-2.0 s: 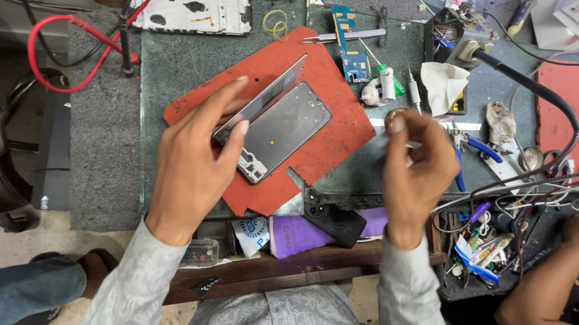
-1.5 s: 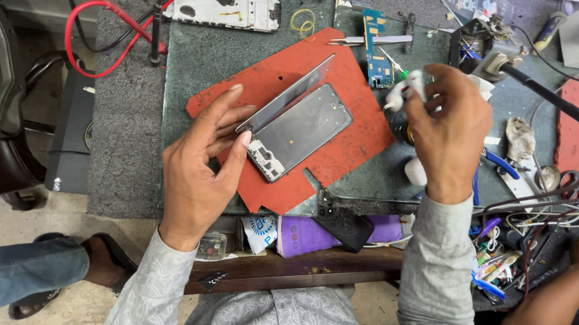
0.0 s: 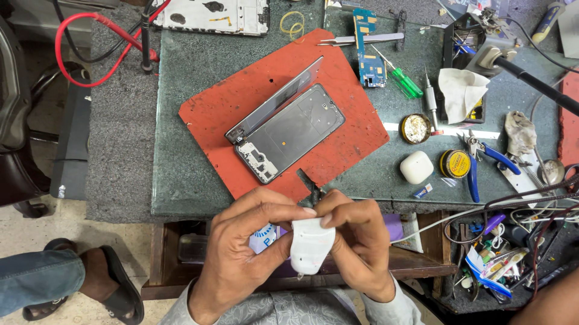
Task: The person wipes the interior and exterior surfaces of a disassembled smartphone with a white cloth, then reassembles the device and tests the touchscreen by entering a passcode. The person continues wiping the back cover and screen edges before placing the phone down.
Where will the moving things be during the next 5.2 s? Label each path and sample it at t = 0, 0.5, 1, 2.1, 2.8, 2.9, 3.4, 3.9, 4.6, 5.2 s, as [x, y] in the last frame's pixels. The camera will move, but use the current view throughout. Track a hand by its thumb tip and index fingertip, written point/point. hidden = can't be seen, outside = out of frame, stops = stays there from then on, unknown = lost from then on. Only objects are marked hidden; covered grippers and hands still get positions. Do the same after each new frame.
white glue tube: [310, 246] [332, 253] [309, 239] [336, 196] [343, 121] [345, 120] [342, 126] [331, 134] [333, 136] [277, 147]
left hand: [301, 235]/[310, 213] [312, 243]/[325, 227] [301, 227]/[305, 212] [315, 220]/[318, 209] [337, 270]/[339, 253] [335, 267]/[335, 250] [320, 237]/[313, 222] [222, 148]/[192, 114] [276, 48]/[275, 39] [260, 60]/[260, 62]
right hand: [324, 233]/[333, 221] [339, 228]/[341, 221] [327, 233]/[328, 226] [341, 200]/[335, 188] [342, 126]/[347, 113] [343, 125]/[348, 116] [339, 132]/[346, 124] [331, 141]/[336, 125] [333, 142]/[336, 127] [284, 157]/[287, 140]

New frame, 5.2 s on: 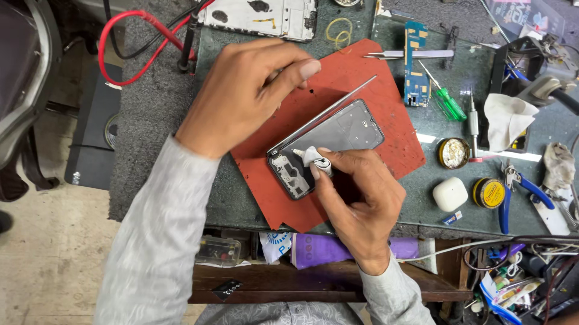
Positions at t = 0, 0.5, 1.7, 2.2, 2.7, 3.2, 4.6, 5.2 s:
white glue tube: [314, 159] [305, 157] [300, 161] [314, 152] [310, 155] [313, 153] [327, 144] [341, 135]
left hand: [317, 66]/[310, 64] [276, 156]/[272, 115] [270, 156]/[275, 127] stops
right hand: [319, 168]/[326, 153] [310, 169]/[317, 153] [310, 173]/[311, 154] [321, 165]/[325, 146] [318, 167]/[319, 148] [321, 163]/[322, 147] [331, 153]/[339, 142] [343, 145]/[353, 134]

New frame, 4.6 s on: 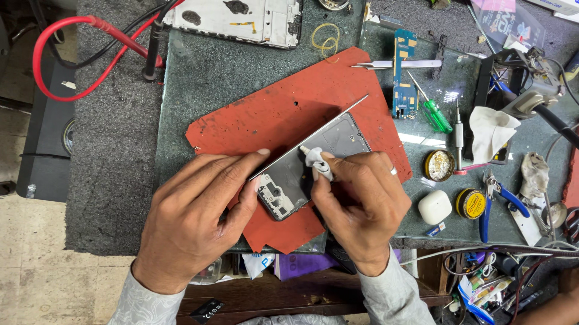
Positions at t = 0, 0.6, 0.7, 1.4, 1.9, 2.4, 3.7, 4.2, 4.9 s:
white glue tube: [318, 162] [333, 153] [340, 149] [333, 151] [339, 147] [344, 142] [358, 134] [362, 132] [369, 131]
right hand: [322, 171]/[331, 161] [335, 162]/[346, 153] [341, 159]/[354, 150] [337, 161]/[345, 146] [341, 157]/[350, 146] [347, 153]/[356, 143] [361, 140]/[371, 137] [363, 139]/[374, 137] [369, 135]/[381, 139]

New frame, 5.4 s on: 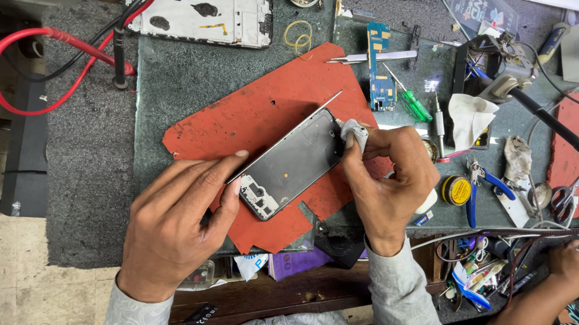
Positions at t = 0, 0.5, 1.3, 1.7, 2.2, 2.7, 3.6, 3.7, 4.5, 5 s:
white glue tube: [354, 133] [360, 140] [365, 148] [367, 152] [370, 156] [372, 165] [256, 190] [253, 190] [254, 190] [258, 183]
left hand: [239, 182]/[237, 153] [238, 181]/[237, 153] [237, 179]/[238, 154] [237, 177]/[238, 152] [237, 176]/[238, 150] [235, 174]/[238, 150] [230, 182]/[225, 155] [229, 181]/[226, 156] [230, 184]/[227, 158] [231, 184]/[228, 160]
right hand: [353, 138]/[365, 141] [359, 146]/[371, 152] [364, 153]/[375, 160] [365, 157]/[377, 161] [369, 162]/[381, 167] [372, 168]/[384, 174] [262, 195]/[263, 178] [260, 194]/[261, 178] [258, 192]/[258, 178] [262, 187]/[262, 173]

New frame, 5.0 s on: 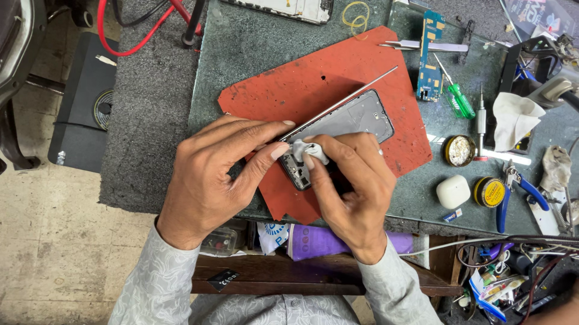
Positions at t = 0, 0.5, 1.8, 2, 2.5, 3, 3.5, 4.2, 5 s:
white glue tube: [308, 152] [307, 158] [312, 163] [311, 166] [313, 168] [314, 170] [315, 174] [316, 173] [319, 176]
right hand: [309, 157]/[314, 142] [307, 159]/[313, 145] [311, 165]/[318, 151] [312, 165]/[317, 152] [313, 168]/[320, 156] [313, 171]/[321, 157] [316, 176]/[322, 161] [317, 176]/[325, 163] [321, 180]/[327, 166]

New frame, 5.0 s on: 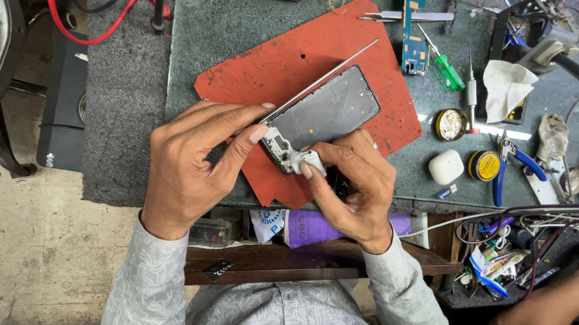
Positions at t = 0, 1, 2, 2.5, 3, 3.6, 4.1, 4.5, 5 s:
white glue tube: [306, 162] [310, 167] [311, 171] [315, 173] [323, 171] [310, 156] [301, 160] [308, 157] [310, 156]
right hand: [308, 166]/[313, 150] [310, 169]/[314, 155] [312, 174]/[314, 160] [315, 174]/[318, 161] [322, 172]/[324, 158] [317, 155]/[312, 140] [307, 158]/[301, 145] [313, 154]/[307, 141] [316, 153]/[311, 140]

